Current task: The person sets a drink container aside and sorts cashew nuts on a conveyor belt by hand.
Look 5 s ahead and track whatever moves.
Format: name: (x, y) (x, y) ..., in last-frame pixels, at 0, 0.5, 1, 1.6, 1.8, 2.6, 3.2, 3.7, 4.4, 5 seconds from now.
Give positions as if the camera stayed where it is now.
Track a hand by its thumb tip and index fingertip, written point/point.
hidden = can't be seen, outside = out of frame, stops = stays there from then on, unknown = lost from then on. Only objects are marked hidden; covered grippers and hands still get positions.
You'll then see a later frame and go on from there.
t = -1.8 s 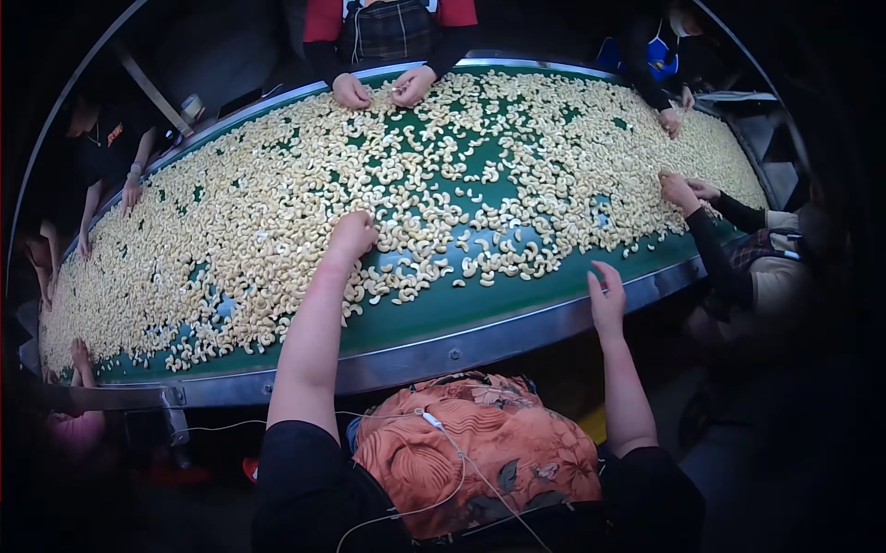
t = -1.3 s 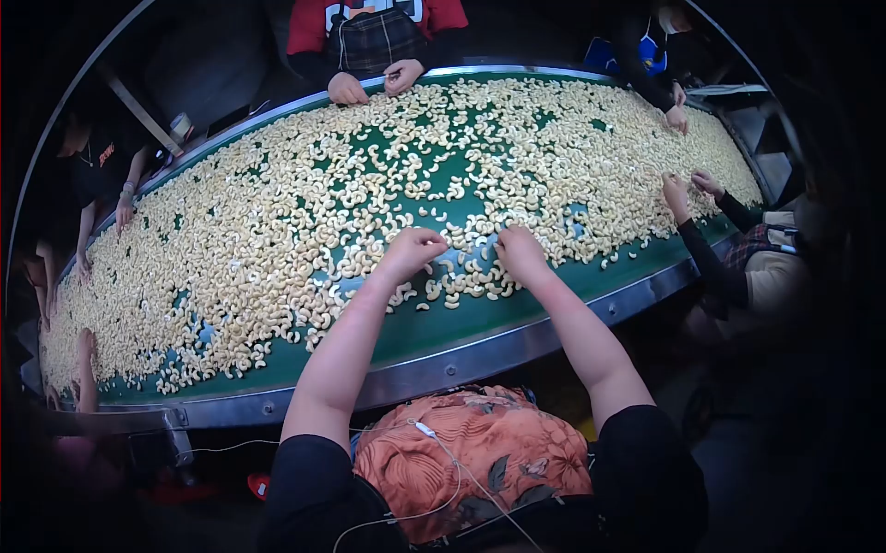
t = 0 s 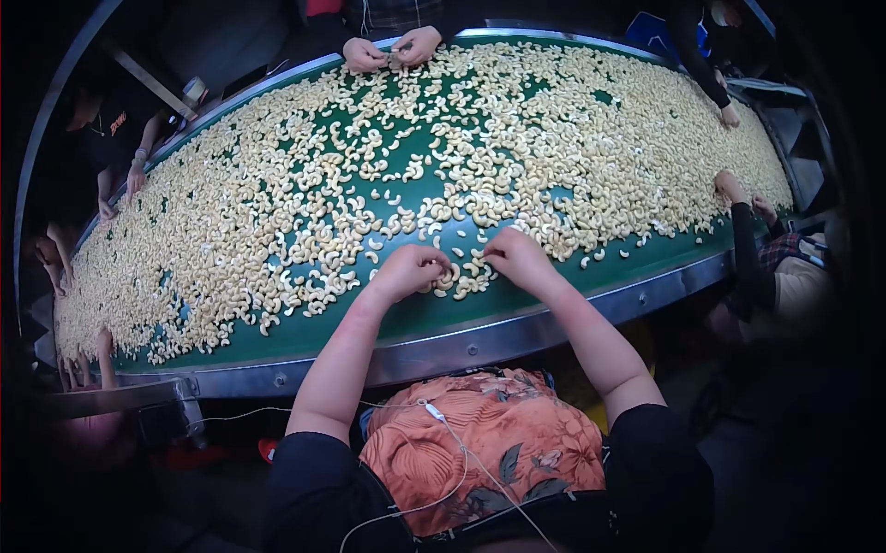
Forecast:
left hand: (440, 270)/(448, 268) (467, 196)/(471, 193) (483, 154)/(482, 152) (539, 166)/(534, 164) (581, 193)/(580, 188) (578, 199)/(580, 194) (577, 195)/(577, 191) (631, 198)/(627, 194) (630, 149)/(625, 148) (649, 188)/(645, 187)
right hand: (492, 257)/(492, 254) (518, 257)/(518, 251) (543, 177)/(542, 179) (582, 170)/(577, 172) (607, 157)/(603, 159) (633, 124)/(630, 127) (638, 141)/(637, 147) (632, 155)/(628, 155) (671, 174)/(668, 180) (675, 175)/(671, 176)

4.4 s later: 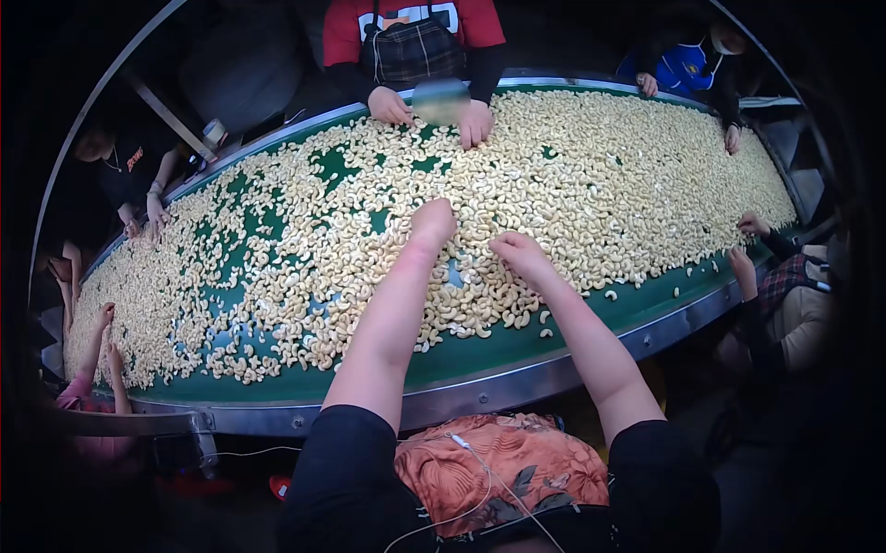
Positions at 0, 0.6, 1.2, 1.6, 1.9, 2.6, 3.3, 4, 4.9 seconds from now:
left hand: (446, 217)/(444, 216) (466, 266)/(463, 266) (496, 234)/(496, 238) (521, 239)/(524, 251) (565, 275)/(560, 271) (546, 292)/(541, 289) (603, 273)/(597, 276) (639, 241)/(635, 247) (660, 234)/(654, 234)
right hand: (492, 244)/(493, 252) (515, 241)/(512, 241) (524, 240)/(521, 239) (560, 221)/(557, 219) (594, 221)/(594, 229) (600, 314)/(599, 314) (622, 316)/(618, 307) (659, 248)/(656, 247) (705, 233)/(699, 235)

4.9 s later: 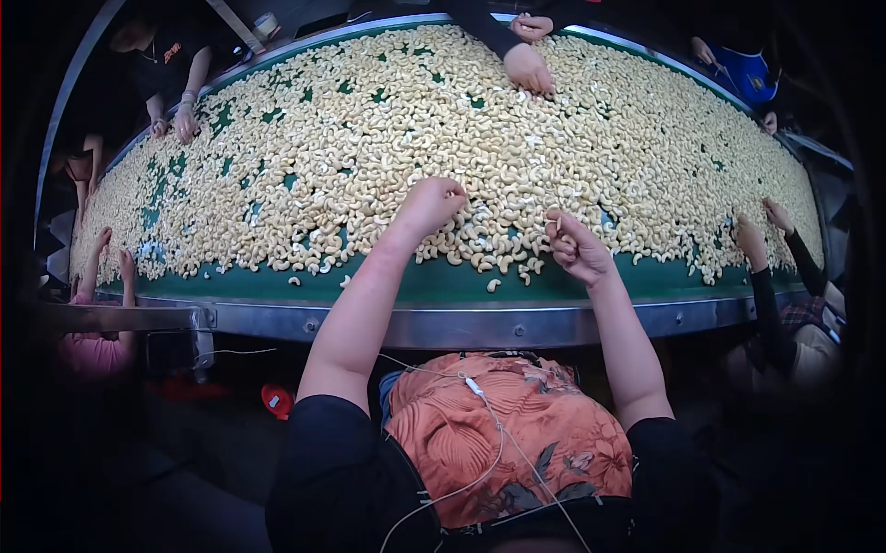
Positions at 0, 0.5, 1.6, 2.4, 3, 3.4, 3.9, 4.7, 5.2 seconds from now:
handful of cashew nuts: hidden hidden hidden hidden hidden hidden hidden (726, 261) (788, 310)
left hand: (459, 202)/(459, 201) (478, 237)/(470, 240) (594, 186)/(592, 190) (641, 187)/(641, 194) (656, 248)/(651, 250) (653, 254)/(648, 251) (671, 260)/(665, 258) (706, 191)/(700, 188) (684, 176)/(682, 171)
right hand: (558, 218)/(547, 218) (562, 218)/(559, 226) (641, 229)/(641, 226) (652, 242)/(652, 236) (690, 272)/(689, 268) (691, 279)/(691, 273) (692, 251)/(690, 251) (729, 242)/(725, 244) (794, 303)/(792, 298)

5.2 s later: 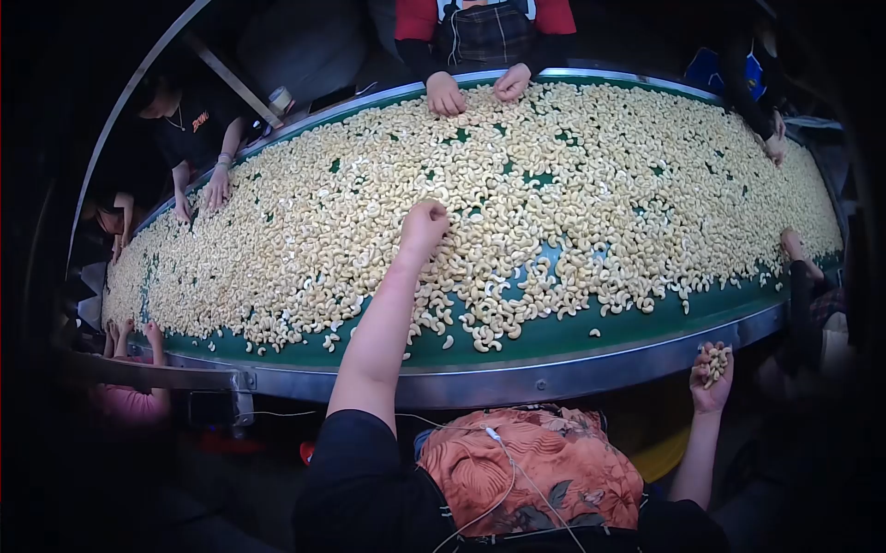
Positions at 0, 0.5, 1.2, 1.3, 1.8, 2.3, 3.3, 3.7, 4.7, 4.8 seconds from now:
left hand: (443, 223)/(442, 217) (453, 201)/(452, 199) (502, 253)/(497, 253) (505, 244)/(504, 250) (622, 243)/(625, 236) (596, 217)/(593, 215) (657, 206)/(653, 204) (656, 209)/(650, 203) (735, 226)/(732, 225) (741, 220)/(737, 220)
right hand: (727, 350)/(719, 344) (700, 388)/(704, 389) (727, 299)/(729, 289) (696, 292)/(697, 277) (654, 312)/(651, 284) (619, 226)/(616, 225) (700, 254)/(702, 230) (724, 269)/(723, 250) (750, 218)/(747, 217) (740, 214)/(737, 212)

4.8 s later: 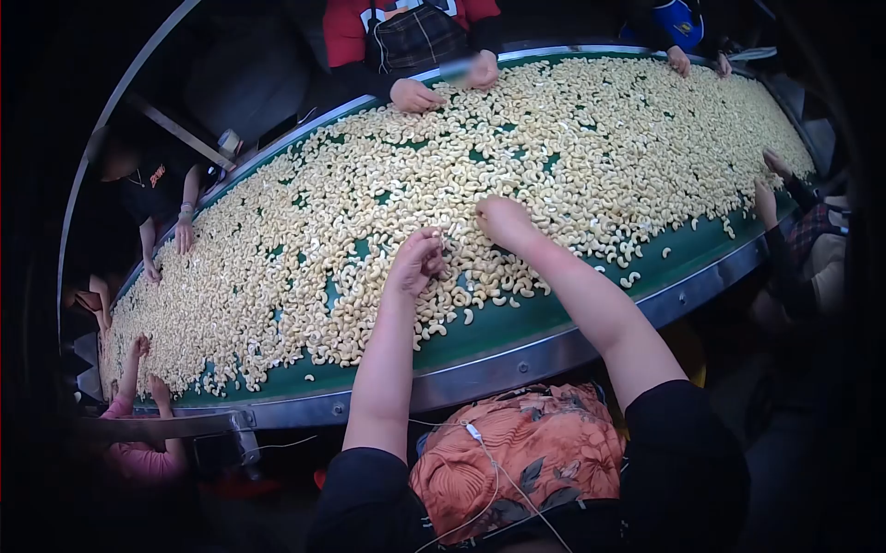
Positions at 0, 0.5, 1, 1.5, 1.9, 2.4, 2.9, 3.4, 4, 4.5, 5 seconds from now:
left hand: (442, 240)/(441, 240) (454, 227)/(457, 234) (508, 189)/(507, 187) (528, 162)/(526, 162) (549, 166)/(545, 168) (593, 183)/(592, 186) (625, 207)/(622, 210) (671, 208)/(664, 205) (688, 198)/(682, 198) (684, 160)/(683, 160) (694, 135)/(689, 136)
right hand: (481, 219)/(483, 216) (529, 210)/(530, 214) (572, 235)/(571, 233) (636, 247)/(636, 257) (652, 243)/(651, 252) (629, 204)/(627, 201) (655, 229)/(652, 228) (693, 222)/(685, 223) (694, 191)/(693, 192) (727, 156)/(726, 164) (706, 155)/(705, 156)

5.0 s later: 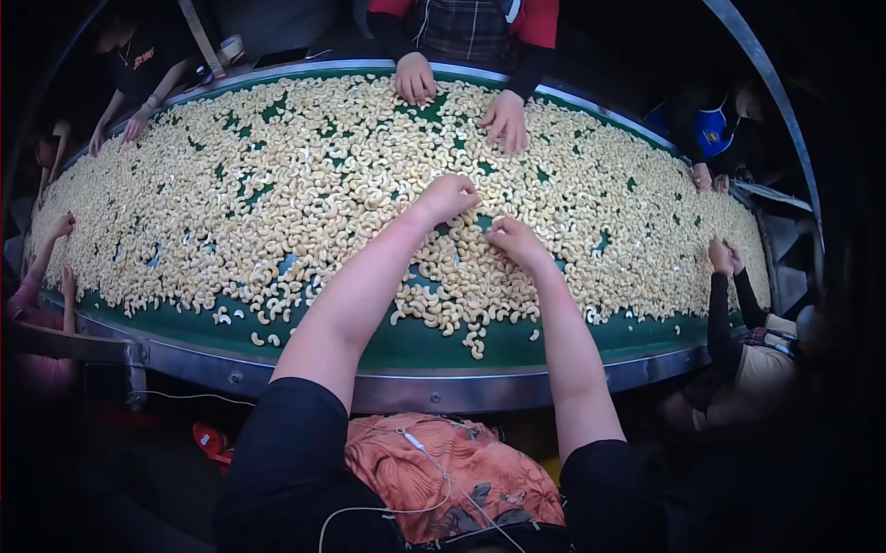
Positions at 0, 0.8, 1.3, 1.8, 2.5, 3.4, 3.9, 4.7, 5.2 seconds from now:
handful of cashew nuts: hidden hidden (562, 298) (686, 387) hidden hidden hidden hidden hidden
left hand: (475, 201)/(472, 202) (507, 186)/(509, 195) (585, 237)/(583, 235) (564, 216)/(563, 212) (552, 204)/(540, 203) (616, 269)/(611, 265) (653, 266)/(649, 265) (657, 280)/(651, 279) (659, 287)/(654, 284)
right hand: (494, 234)/(495, 234) (528, 213)/(521, 212) (579, 281)/(566, 274) (699, 377)/(696, 372) (664, 304)/(663, 295) (645, 287)/(644, 285) (637, 299)/(633, 298) (681, 282)/(678, 285) (663, 293)/(660, 293)

